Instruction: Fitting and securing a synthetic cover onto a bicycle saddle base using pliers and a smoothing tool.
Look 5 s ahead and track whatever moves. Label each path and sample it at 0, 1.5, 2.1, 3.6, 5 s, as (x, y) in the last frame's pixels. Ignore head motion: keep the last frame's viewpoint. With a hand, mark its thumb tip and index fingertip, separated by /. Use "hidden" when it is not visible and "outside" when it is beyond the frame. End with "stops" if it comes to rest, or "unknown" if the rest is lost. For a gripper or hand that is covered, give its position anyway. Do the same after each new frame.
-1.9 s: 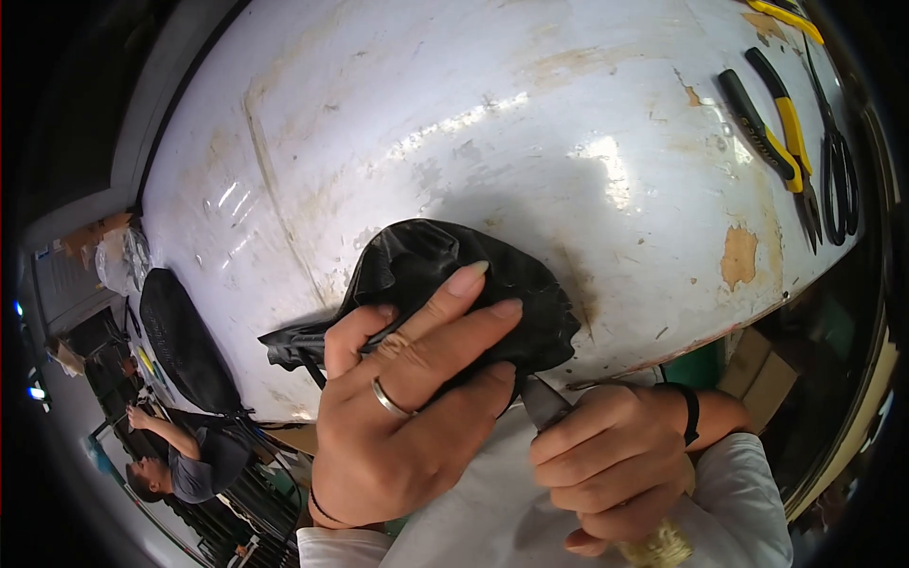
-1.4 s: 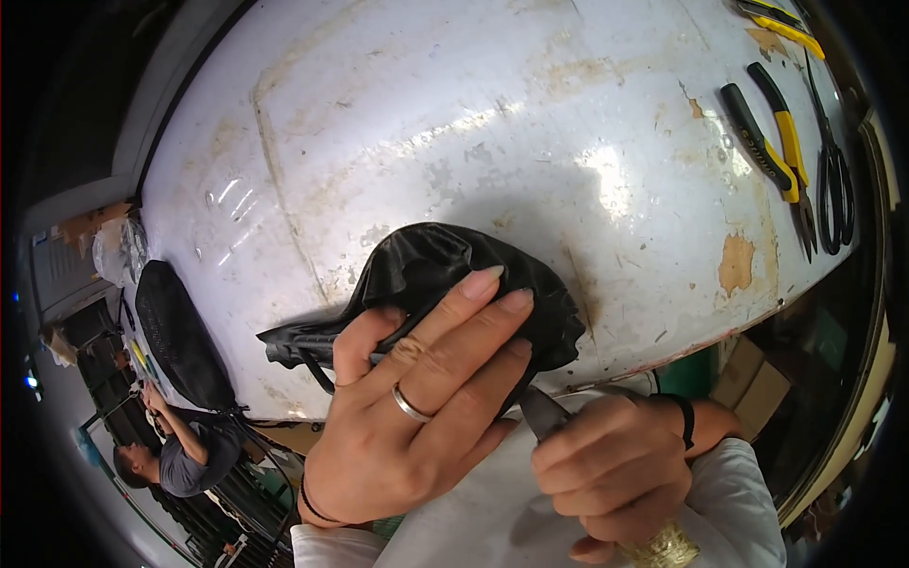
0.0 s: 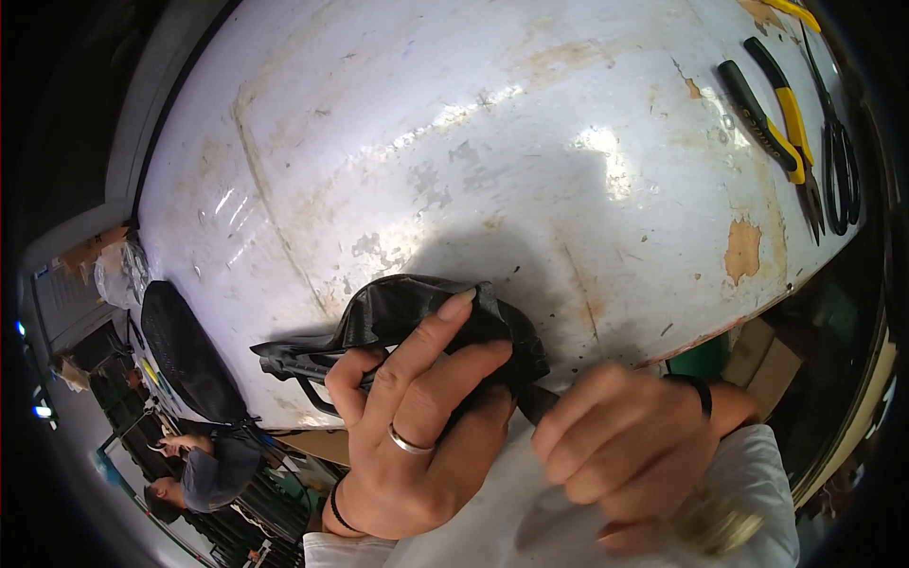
black bicycle saddle: (398, 348) (400, 338) (398, 344) (392, 348) (383, 325)
tape-wrapped smoothing tool: (632, 466) (612, 490) (639, 470) (610, 491) (626, 478)
left hand: (481, 403)/(486, 406) (496, 384)/(493, 384) (494, 405)/(507, 389) (493, 392)/(498, 388) (493, 384)/(487, 385)
right hand: (574, 548)/(602, 500) (576, 564)/(607, 519) (606, 567)/(640, 492) (561, 560)/(598, 517) (580, 554)/(617, 506)

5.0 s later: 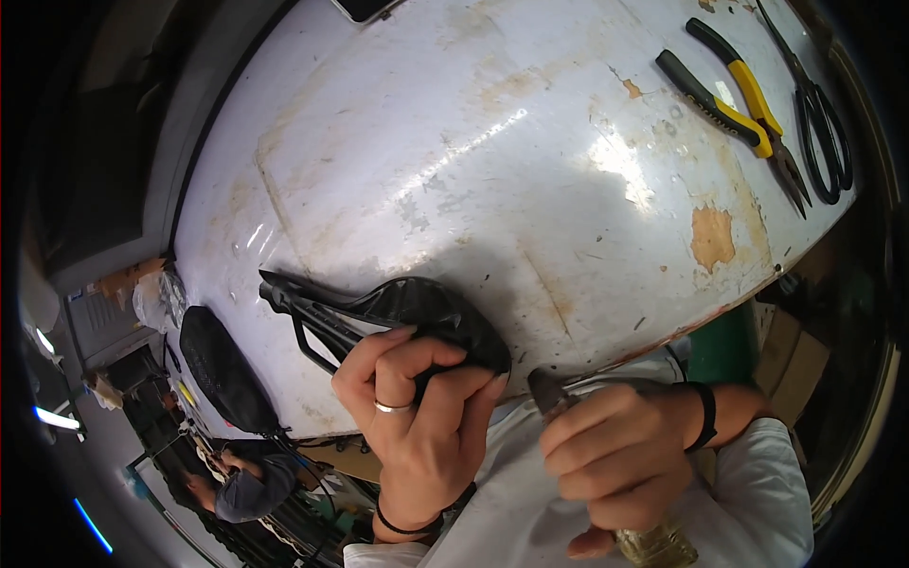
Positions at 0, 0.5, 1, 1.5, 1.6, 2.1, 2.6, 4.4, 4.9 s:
black bicycle saddle: (386, 334) (388, 340) (394, 334) (389, 327) (388, 328) (386, 345) (383, 345) (379, 335) (367, 331)
tape-wrapped smoothing tool: (611, 471) (608, 467) (598, 461) (629, 448) (653, 459) (607, 487) (583, 467) (576, 414) (617, 448)
left hand: (488, 385)/(477, 384) (486, 404)/(485, 392) (489, 405)/(492, 395) (502, 404)/(486, 378) (507, 404)/(488, 381) (483, 399)/(472, 398) (489, 415)/(484, 407) (496, 398)/(482, 399) (493, 377)/(471, 379)
right hand: (565, 547)/(600, 499) (566, 541)/(600, 487) (566, 551)/(601, 496) (584, 558)/(620, 486) (614, 557)/(648, 486) (579, 565)/(619, 507) (543, 561)/(584, 496) outside/(579, 488) outside/(630, 488)

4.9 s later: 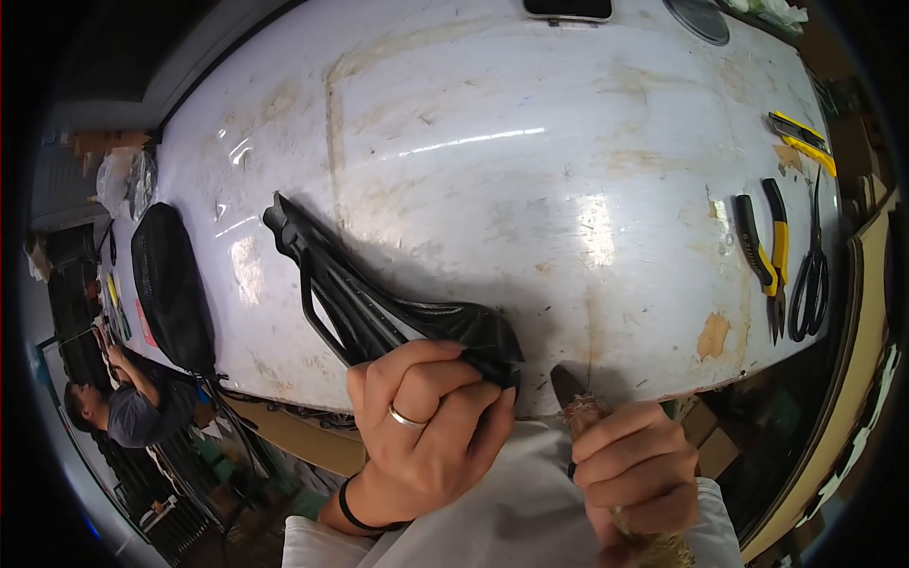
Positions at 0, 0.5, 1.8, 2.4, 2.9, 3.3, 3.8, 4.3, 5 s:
tape-wrapped smoothing tool: (622, 476) (626, 453) (612, 498) (579, 499) (623, 459) (615, 473) (605, 477) (557, 501) (587, 498)
left hand: (497, 393)/(489, 393) (490, 404)/(488, 407) (474, 392)/(470, 388) (473, 402)/(474, 395) (473, 398)/(477, 400) (483, 404)/(485, 399) (492, 377)/(483, 375) (485, 387)/(482, 388) (490, 430)/(470, 423)
right hand: outside/(625, 509) outside/(617, 511) (549, 530)/(586, 504) outside/(572, 528) (638, 535)/(624, 493) (570, 516)/(614, 501) (545, 503)/(554, 497) outside/(548, 539) outside/(584, 536)

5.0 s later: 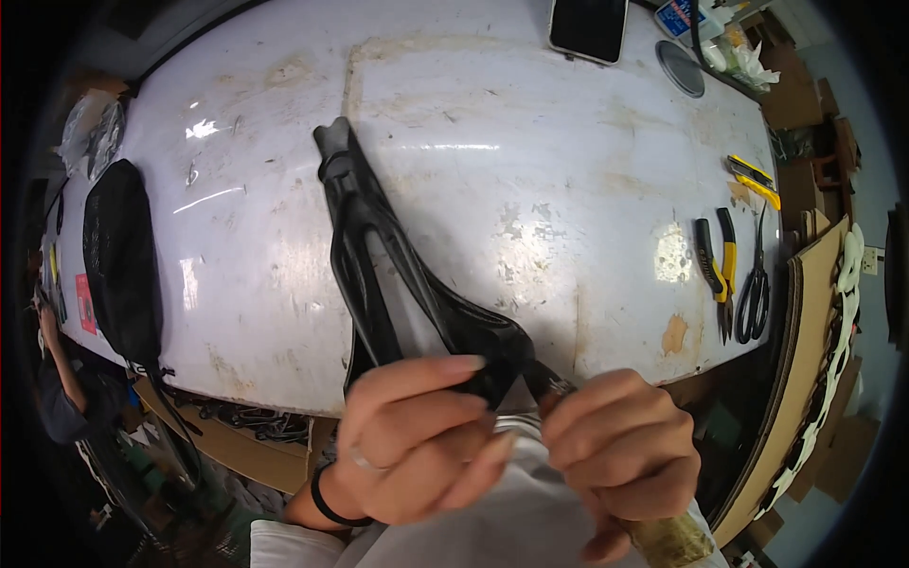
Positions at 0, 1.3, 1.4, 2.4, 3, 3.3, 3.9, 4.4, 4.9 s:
black bicycle saddle: (405, 291) (500, 297) (501, 298) (507, 300) (506, 302) (511, 307) (519, 310) (506, 294) (515, 300)
tape-wrapped smoothing tool: (614, 466) (577, 515) (570, 518) (568, 495) (549, 508) (566, 494) (568, 496) (608, 505) (587, 518)
left hand: (495, 421)/(483, 413) (524, 412)/(489, 396) (524, 411)/(487, 396) (510, 418)/(490, 406) (520, 390)/(483, 394) (512, 399)/(475, 407) (500, 395)/(467, 418) (505, 398)/(494, 391) (535, 407)/(505, 402)
right hand: outside/(618, 502) (505, 531)/(548, 505) (496, 538)/(535, 515) (527, 538)/(555, 508) (494, 540)/(537, 518) (522, 536)/(557, 505) (523, 541)/(552, 510) (572, 562)/(591, 519) (538, 560)/(570, 521)

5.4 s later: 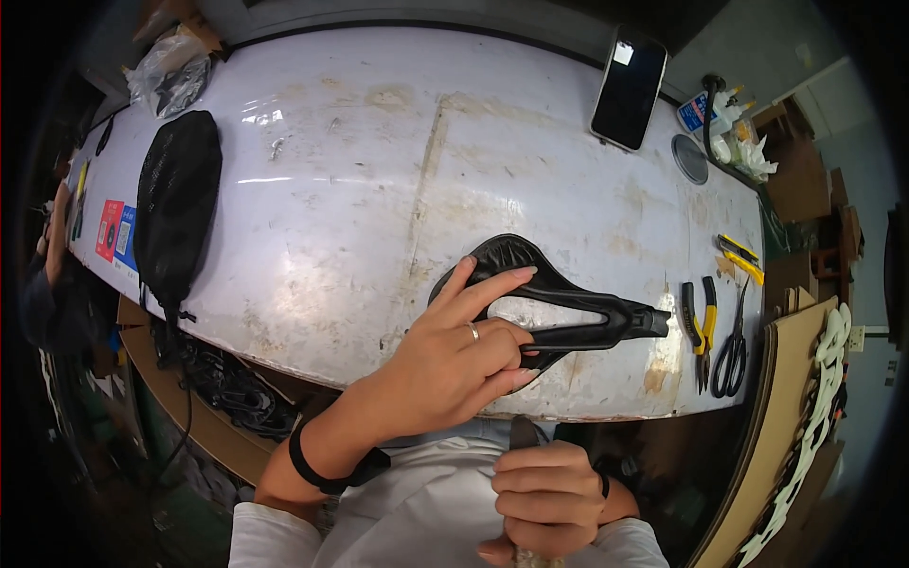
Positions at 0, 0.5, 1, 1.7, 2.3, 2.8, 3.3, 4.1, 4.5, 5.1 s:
black bicycle saddle: (537, 310) (536, 325) (533, 328) (534, 328) (537, 335) (538, 333) (546, 323) (552, 330) (521, 302) (527, 294)
tape-wrapped smoothing tool: (534, 508) (518, 482) (528, 491) (528, 474) (537, 476) (576, 454) (576, 507) (555, 490) (553, 506) (574, 477)
left hand: (524, 375)/(497, 371) (505, 395)/(478, 395) (494, 390)/(481, 394) (495, 389)/(479, 395) (502, 403)/(473, 407) (511, 391)/(511, 390) (540, 339)/(534, 288) (558, 347)/(565, 264) (492, 313)/(495, 231) (491, 325)/(515, 278)
right hand: (474, 540)/(521, 518) (461, 510)/(508, 491) (483, 529)/(519, 507) (480, 523)/(515, 500) (485, 513)/(523, 492) (537, 506)/(559, 470) (539, 558)/(564, 522) (514, 506)/(545, 494) (501, 537)/(530, 512) (541, 510)/(541, 495)

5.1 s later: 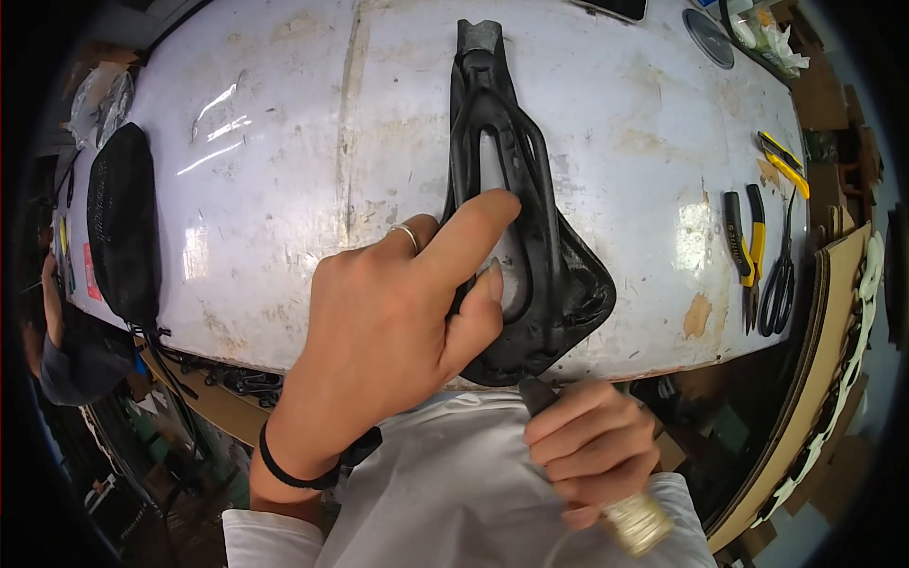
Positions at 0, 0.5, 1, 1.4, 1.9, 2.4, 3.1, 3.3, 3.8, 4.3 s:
black bicycle saddle: (508, 227) (502, 229) (490, 224) (336, 253) (426, 333) (427, 334) (441, 344) (435, 349) (425, 352) (433, 347)
tape-wrapped smoothing tool: (594, 466) (560, 481) (601, 492) (747, 394) (673, 234) stops
yellow and black pliers: (747, 256) (747, 256) (747, 256) (747, 256) (735, 247) (716, 443) (692, 437) (723, 393) (693, 333) (720, 394)
left hand: (465, 278)/(488, 207) (461, 274)/(476, 220) (450, 276)/(442, 227) (337, 425)/(302, 332) (418, 392)/(427, 348) (472, 386)/(497, 377) (458, 397)/(505, 377) (465, 408)/(519, 396) (479, 400)/(524, 394) (487, 417)/(541, 386)
right hand: (553, 506)/(556, 482) (519, 511)/(532, 484) (550, 529)/(561, 497) (693, 363)/(739, 318) (716, 254)/(739, 235) (716, 503)/(750, 448) (751, 497)/(689, 495) (782, 471)/(783, 397) (781, 323)/(763, 298) (748, 486)/(745, 445)

